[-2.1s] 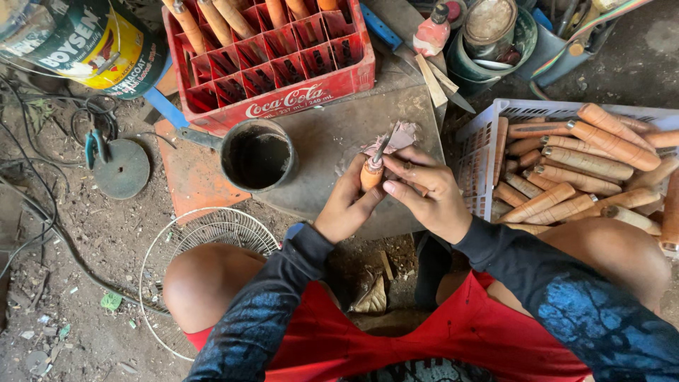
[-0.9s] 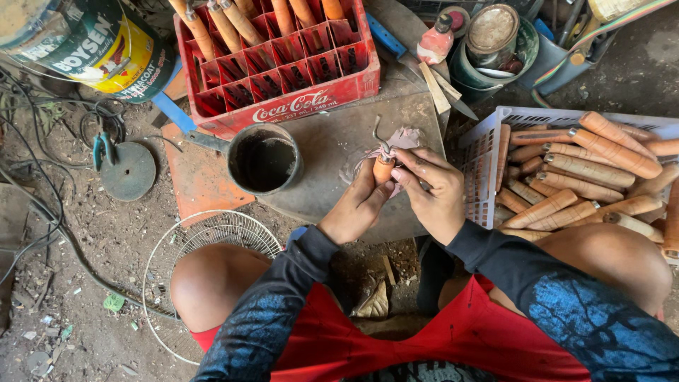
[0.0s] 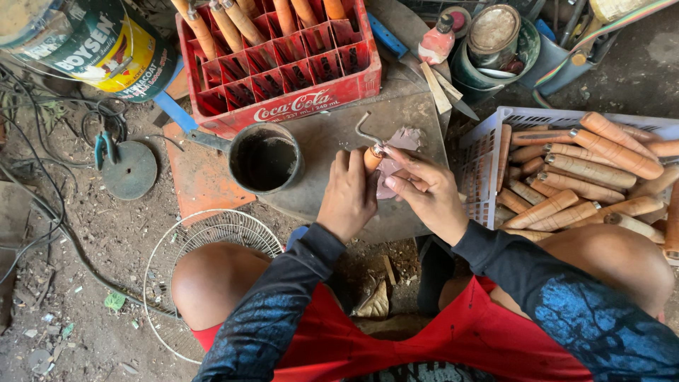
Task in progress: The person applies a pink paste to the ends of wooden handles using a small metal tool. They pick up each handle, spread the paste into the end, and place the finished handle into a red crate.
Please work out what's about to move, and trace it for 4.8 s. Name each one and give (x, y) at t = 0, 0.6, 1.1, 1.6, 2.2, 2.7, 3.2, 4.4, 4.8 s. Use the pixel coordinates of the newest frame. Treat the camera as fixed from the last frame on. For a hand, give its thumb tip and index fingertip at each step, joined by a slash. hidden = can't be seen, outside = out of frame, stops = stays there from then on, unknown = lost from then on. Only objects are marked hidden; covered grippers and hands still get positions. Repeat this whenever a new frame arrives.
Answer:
wooden handle with metal hook: (372, 158) (374, 158) (374, 158) (374, 157) (373, 157) (367, 158) (359, 152) (367, 159) (368, 158)
left hand: (375, 176)/(366, 155) (365, 179)/(363, 150) (365, 178)/(363, 149) (365, 179)/(363, 151) (366, 181)/(361, 152) (370, 177)/(359, 156) (368, 168)/(350, 157) (373, 176)/(360, 156) (371, 175)/(361, 154)
right hand: (392, 183)/(390, 151) (394, 183)/(390, 152) (395, 182)/(390, 153) (396, 181)/(390, 151) (404, 173)/(391, 147) (412, 168)/(399, 142) (449, 145)/(427, 135) (443, 184)/(426, 148) (435, 170)/(442, 162)

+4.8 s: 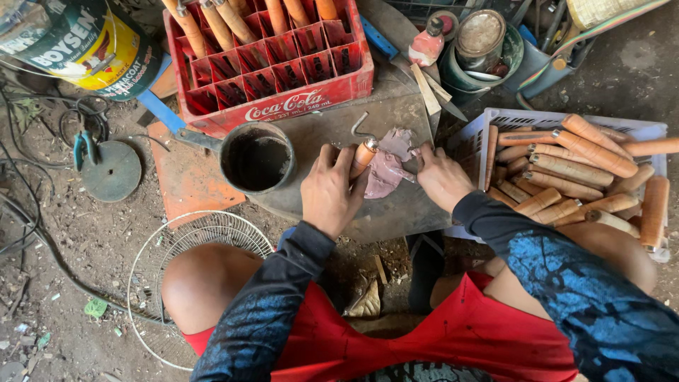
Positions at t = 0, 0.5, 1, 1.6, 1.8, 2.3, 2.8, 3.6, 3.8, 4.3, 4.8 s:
wooden handle with metal hook: (363, 157) (363, 155) (363, 156) (375, 176) (381, 177) (374, 170) (369, 176) (373, 193) (373, 194) (382, 193) (368, 181)
left hand: (366, 174)/(356, 152) (363, 175)/(354, 150) (368, 172)/(357, 150) (384, 191)/(374, 165) (384, 194)/(376, 165) (374, 184)/(363, 159) (380, 186)/(369, 171) (394, 203)/(383, 191) (398, 209)/(385, 190) (396, 204)/(396, 182) (393, 192)/(375, 162)
right hand: (424, 170)/(431, 162) (428, 177)/(434, 171) (436, 157)/(442, 154) (431, 171)/(424, 138) (401, 161)/(414, 118) (393, 163)/(417, 115) (405, 173)/(417, 124) (411, 181)/(418, 145) (412, 179)/(418, 136) (411, 166)/(418, 113) (404, 195)/(393, 164)

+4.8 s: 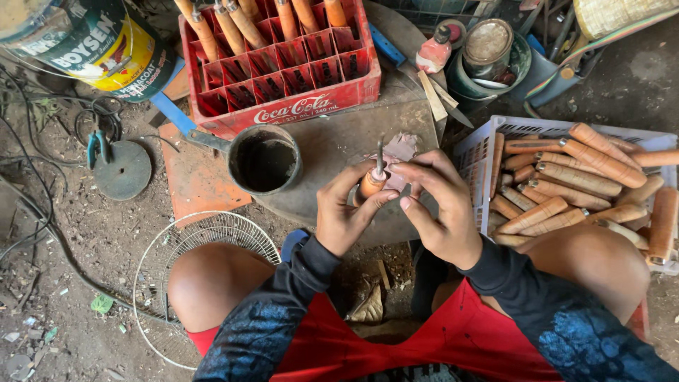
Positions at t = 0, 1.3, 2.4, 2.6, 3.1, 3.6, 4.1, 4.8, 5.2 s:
wooden handle with metal hook: (371, 184) (368, 173) (366, 172) (328, 155) (226, 156) (260, 153) (316, 181) (372, 196) (373, 197)
left hand: (395, 195)/(378, 165) (386, 182)/(368, 153) (385, 181)/(364, 154) (355, 160)/(326, 133) (249, 168)/(230, 134) (274, 165)/(264, 127) (331, 196)/(330, 168) (386, 211)/(384, 191) (386, 213)/(387, 189)
right hand: (407, 198)/(396, 167) (402, 211)/(391, 164) (394, 213)/(392, 160) (410, 188)/(399, 153) (270, 171)/(262, 159) (297, 173)/(280, 149) (363, 300)/(338, 283) (396, 244)/(396, 178) (391, 247)/(387, 184)

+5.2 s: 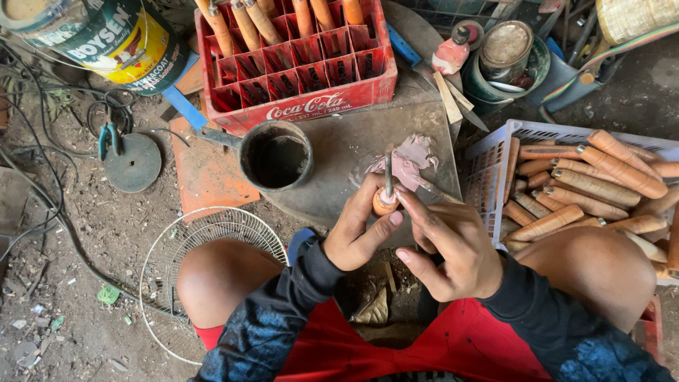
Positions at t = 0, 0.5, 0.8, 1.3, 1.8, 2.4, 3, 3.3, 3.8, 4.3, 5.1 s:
wooden handle with metal hook: (385, 201) (385, 198) (385, 196) stops
left hand: (398, 218)/(400, 193) (399, 213)/(399, 188) (399, 211)/(397, 188) (399, 207)/(394, 184) (399, 207)/(392, 179) (400, 204)/(394, 177) (403, 201)/(390, 177) (399, 198)/(389, 176) (398, 197)/(388, 173) (401, 198)/(390, 171) (403, 203)/(396, 179)
right hand: (403, 252)/(401, 188) (403, 246)/(403, 186) (404, 241)/(407, 182) (399, 241)/(401, 185) (403, 239)/(406, 181) (401, 235)/(404, 179) (404, 231)/(414, 170) (402, 231)/(415, 169) (401, 233)/(405, 177) (403, 228)/(404, 176) (408, 226)/(401, 181)

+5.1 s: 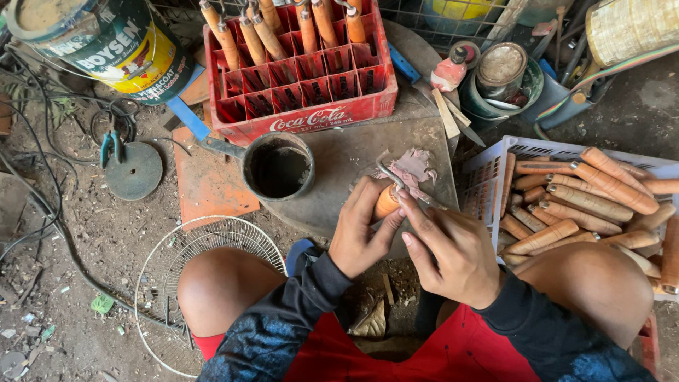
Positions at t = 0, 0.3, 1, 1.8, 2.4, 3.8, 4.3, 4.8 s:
wooden handle with metal hook: (387, 201) (388, 202) (388, 204) (389, 207) (390, 205) (388, 207) (386, 205) (305, 135)
left hand: (405, 212)/(398, 189) (407, 213)/(399, 189) (407, 213)/(398, 191) (409, 216)/(400, 188) (409, 215)/(399, 189) (408, 218)/(405, 193) (404, 217)/(401, 185) (315, 140)/(300, 127)
right hand: (410, 233)/(404, 190) (411, 233)/(408, 190) (414, 228)/(417, 180) (423, 224)/(403, 192) (430, 218)/(410, 193) (428, 220)/(410, 193) (439, 212)/(428, 186) (420, 225)/(405, 195)

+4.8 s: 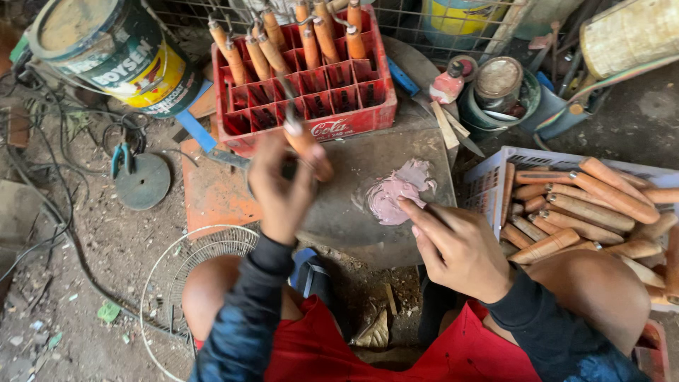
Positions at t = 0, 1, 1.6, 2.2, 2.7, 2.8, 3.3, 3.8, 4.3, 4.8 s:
wooden handle with metal hook: (304, 144) (238, 87) (237, 80) stops
wooden handle with metal ferrule: (616, 197) (616, 197) (616, 197) (616, 197) (616, 197) (616, 197) (599, 193) (574, 104) (571, 96) (561, 105)
left hand: (317, 148)/(302, 136) (249, 101)/(236, 94) (246, 99)/(232, 90) (243, 96)/(234, 86) (362, 238)/(369, 209) (354, 241)/(358, 214) (357, 248)/(354, 228) stops
right hand: (419, 231)/(403, 201) (418, 246)/(399, 224) (418, 250)/(402, 231) (426, 246)/(409, 225) (574, 155)/(598, 135) (585, 176)/(609, 145) (575, 172)/(609, 139) (591, 114)/(639, 75) (577, 106)/(608, 81) (569, 109)/(596, 89)

